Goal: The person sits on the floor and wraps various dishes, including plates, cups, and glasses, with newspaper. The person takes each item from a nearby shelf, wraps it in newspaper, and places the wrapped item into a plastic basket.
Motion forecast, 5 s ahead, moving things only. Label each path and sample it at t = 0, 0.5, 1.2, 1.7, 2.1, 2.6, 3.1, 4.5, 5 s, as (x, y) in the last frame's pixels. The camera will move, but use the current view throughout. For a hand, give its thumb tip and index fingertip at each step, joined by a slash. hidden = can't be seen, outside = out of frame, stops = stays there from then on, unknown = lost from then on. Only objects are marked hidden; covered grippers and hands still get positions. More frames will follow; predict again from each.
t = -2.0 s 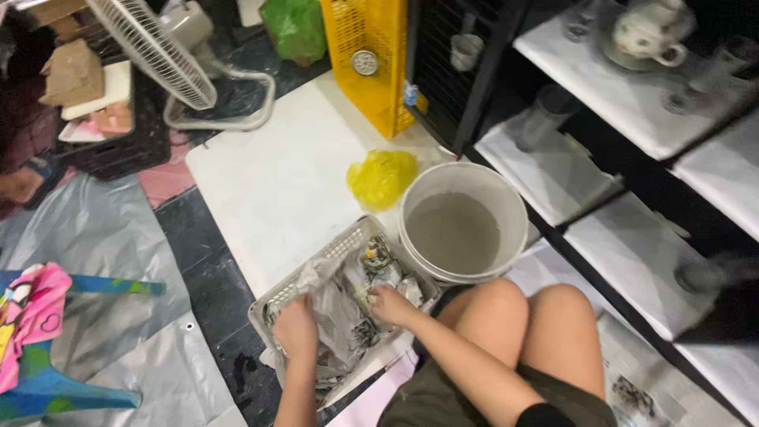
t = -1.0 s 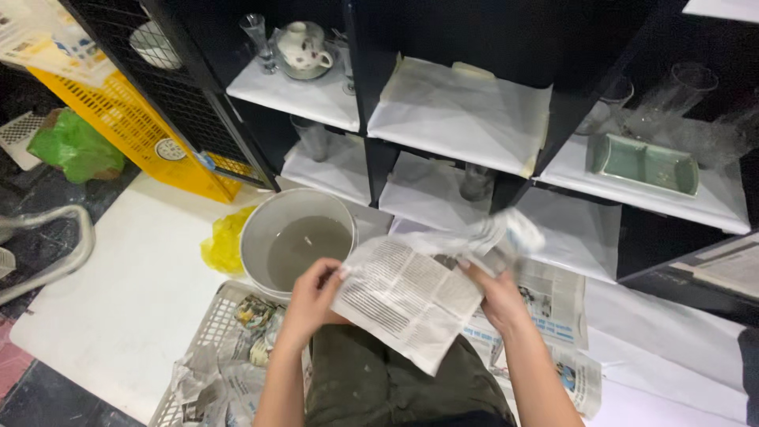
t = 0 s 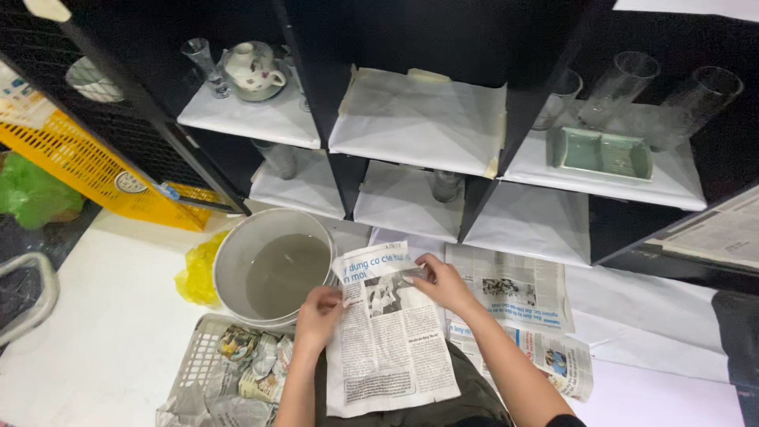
newspaper sheet with blue "Xây dựng" headline: (385, 330) (394, 332) (388, 319) (405, 313) (407, 319) (363, 306) (342, 306) (328, 303) (321, 303)
clear drinking glass: (557, 98) (557, 98) (557, 98) (543, 98) (582, 127) (399, 304) (356, 323) hidden hidden
left hand: (344, 307)/(333, 287) (342, 292)/(332, 287) (340, 291)/(333, 297) (361, 280)/(363, 280) (363, 276)/(365, 276) (314, 292)/(313, 291) (306, 303)/(299, 293) (341, 323)/(339, 310) (341, 330)/(327, 306)
right hand: (411, 283)/(416, 267) (448, 281)/(446, 276) (549, 191)/(566, 187) (530, 109)/(560, 88) (564, 147)/(590, 150) (407, 322)/(412, 265) (357, 358)/(331, 319) (360, 331)/(350, 310) (356, 322)/(346, 300)

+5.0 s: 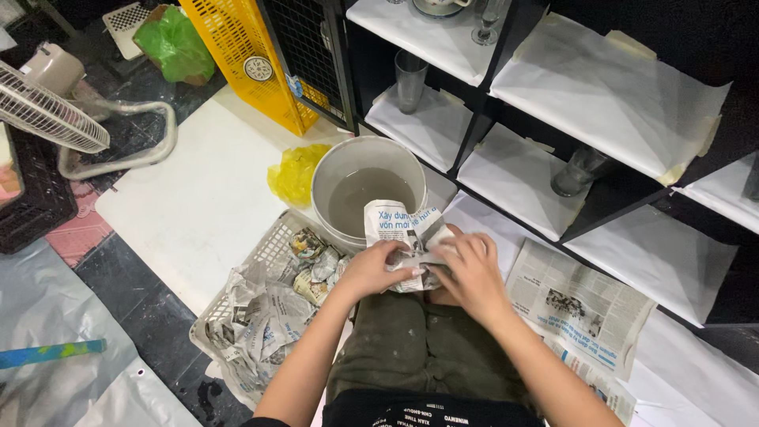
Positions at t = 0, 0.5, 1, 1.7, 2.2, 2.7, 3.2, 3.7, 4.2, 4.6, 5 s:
newspaper sheet with blue "Xây dựng" headline: (406, 243) (410, 246) (409, 251) (412, 266) (408, 266) (405, 265) (405, 263) (397, 263) (400, 246) (395, 248) (393, 239)
left hand: (414, 275)/(405, 250) (413, 273)/(397, 248) (402, 296)/(400, 288) (381, 318)/(386, 307) (374, 314)/(375, 295) (425, 313)/(420, 299) (427, 299)/(422, 280) (416, 262)/(405, 249) (416, 260)/(411, 239) (387, 246)/(364, 225) (384, 238)/(363, 225)
right hand: (433, 274)/(433, 249) (420, 299)/(416, 256) (417, 314)/(405, 255) (419, 302)/(395, 269) (425, 312)/(424, 276) (432, 303)/(420, 270) (436, 312)/(425, 276) (424, 308)/(423, 266) (423, 286)/(418, 235) (416, 275)/(417, 234) (412, 273)/(416, 223)

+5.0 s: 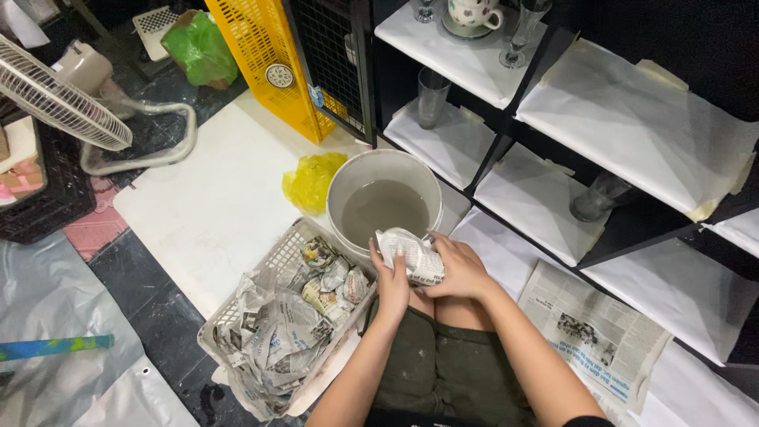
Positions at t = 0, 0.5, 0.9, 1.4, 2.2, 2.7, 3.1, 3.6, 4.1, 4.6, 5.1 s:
newspaper sheet with blue "Xây dựng" headline: (409, 255) (424, 256) (439, 256) (443, 257) (444, 265) (382, 273) (352, 306) (311, 294) (296, 275) stops
left hand: (400, 254)/(379, 239) (411, 244)/(410, 241) (421, 263)/(422, 255) (433, 256)/(437, 250) (411, 249)/(431, 235) (399, 286)/(370, 251) (345, 307)/(353, 292) (299, 305)/(315, 299) (301, 280)/(294, 294) (281, 316)/(265, 303) (228, 334)/(223, 331)
right hand: (427, 291)/(433, 240) (427, 292)/(435, 242) (431, 289)/(449, 228) (433, 285)/(450, 232) (426, 286)/(457, 247) (416, 277)/(407, 253) (355, 327)/(363, 280) (347, 323)/(349, 278) (358, 343)/(360, 320) (331, 332)/(326, 317) (314, 322)/(322, 306)

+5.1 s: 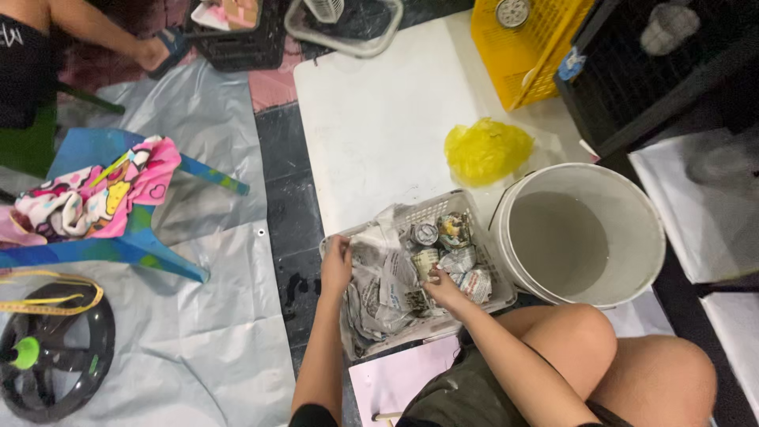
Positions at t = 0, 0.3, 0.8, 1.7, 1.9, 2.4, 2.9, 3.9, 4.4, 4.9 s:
newspaper sheet with blue "Gần cơ sở" headline: (379, 270) (418, 242) (580, 295) (615, 353) (597, 357) (584, 358) (593, 365) (668, 425) outside outside
left hand: (351, 247)/(348, 242) (374, 246)/(373, 235) (504, 266)/(501, 249) (552, 373)/(577, 332) (544, 380)/(580, 313) (543, 366)/(557, 296) (571, 346)/(573, 293) (648, 377)/(672, 359) (649, 390)/(671, 371) (629, 405)/(656, 388)
right hand: (420, 281)/(430, 270) (447, 240)/(456, 231) (646, 335)/(643, 326) (670, 389)/(730, 385) (615, 374)/(646, 342) (640, 374)/(673, 349) (656, 386)/(668, 369) outside outside outside

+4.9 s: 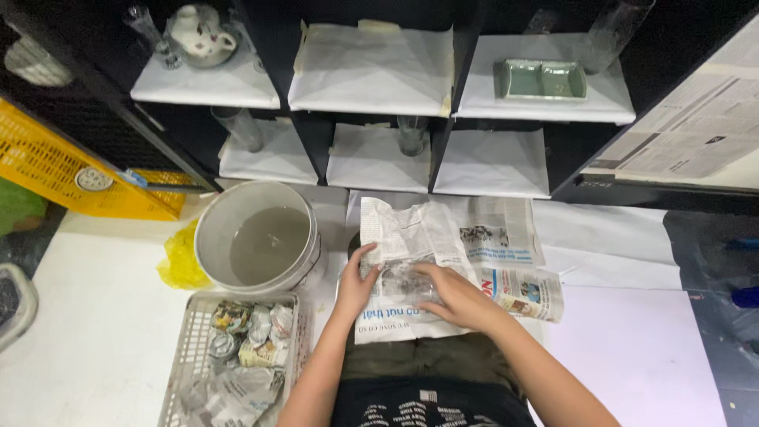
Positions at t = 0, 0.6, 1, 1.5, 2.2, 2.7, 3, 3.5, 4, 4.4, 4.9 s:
newspaper sheet with blue "Gần cơ sở" headline: (409, 263) (409, 264) (413, 263) (411, 260) (411, 260) (414, 250) (411, 258) (415, 253) (407, 245) (404, 238) (421, 214)
tall clear drinking glass: (409, 282) (405, 298) (418, 297) (412, 289) hidden hidden hidden hidden hidden hidden hidden
left hand: (379, 269)/(373, 247) (403, 342)/(397, 291) (410, 344)/(404, 282) (403, 313)/(402, 274) (411, 289)/(405, 276) (402, 258)/(399, 243) (409, 305)/(405, 266) (404, 299)/(404, 257) (399, 277)/(396, 241) (398, 256)/(378, 221) (389, 259)/(394, 237)
right hand: (419, 309)/(417, 270) (414, 322)/(404, 282) (419, 323)/(413, 282) (426, 312)/(420, 281) (452, 273)/(445, 259) (421, 300)/(416, 265) (432, 296)/(422, 265) (424, 280)/(417, 250) (418, 264)/(410, 235) (410, 255)/(408, 222) (426, 225)/(434, 197)

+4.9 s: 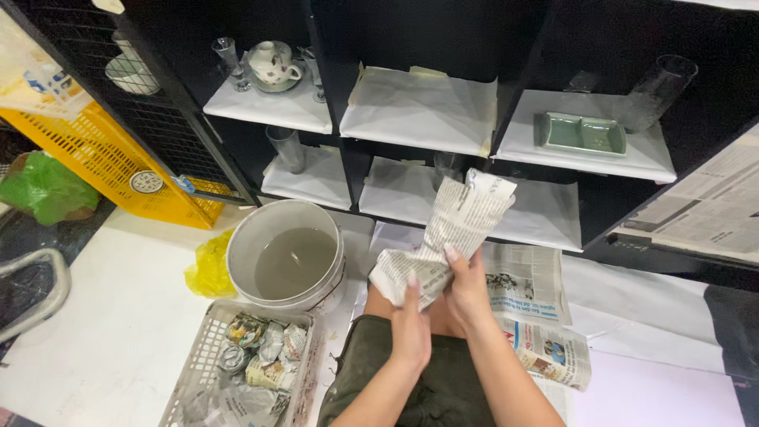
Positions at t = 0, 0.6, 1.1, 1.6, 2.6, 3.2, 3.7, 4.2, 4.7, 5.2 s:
newspaper sheet with blue "Gần cơ sở" headline: (445, 241) (433, 262) (442, 261) (419, 250) (364, 262) (284, 299) (282, 358) (276, 371) (273, 361) (276, 361)
left hand: (410, 280)/(416, 260) (399, 253)/(385, 229) (398, 271)/(395, 262) (397, 255)/(375, 239) (340, 269)/(353, 262) (299, 307)/(271, 289) (275, 361)/(284, 360) (267, 360)/(268, 379) (278, 358)/(269, 370) (265, 421)/outside
right hand: (449, 252)/(459, 228) (446, 263)/(433, 248) (483, 260)/(482, 239) (464, 248)/(447, 234) (370, 241)/(364, 216) (285, 280)/(280, 269) (283, 326)/(278, 303) (289, 358)/(289, 352) (316, 368)/(294, 367) (304, 372)/(292, 364)

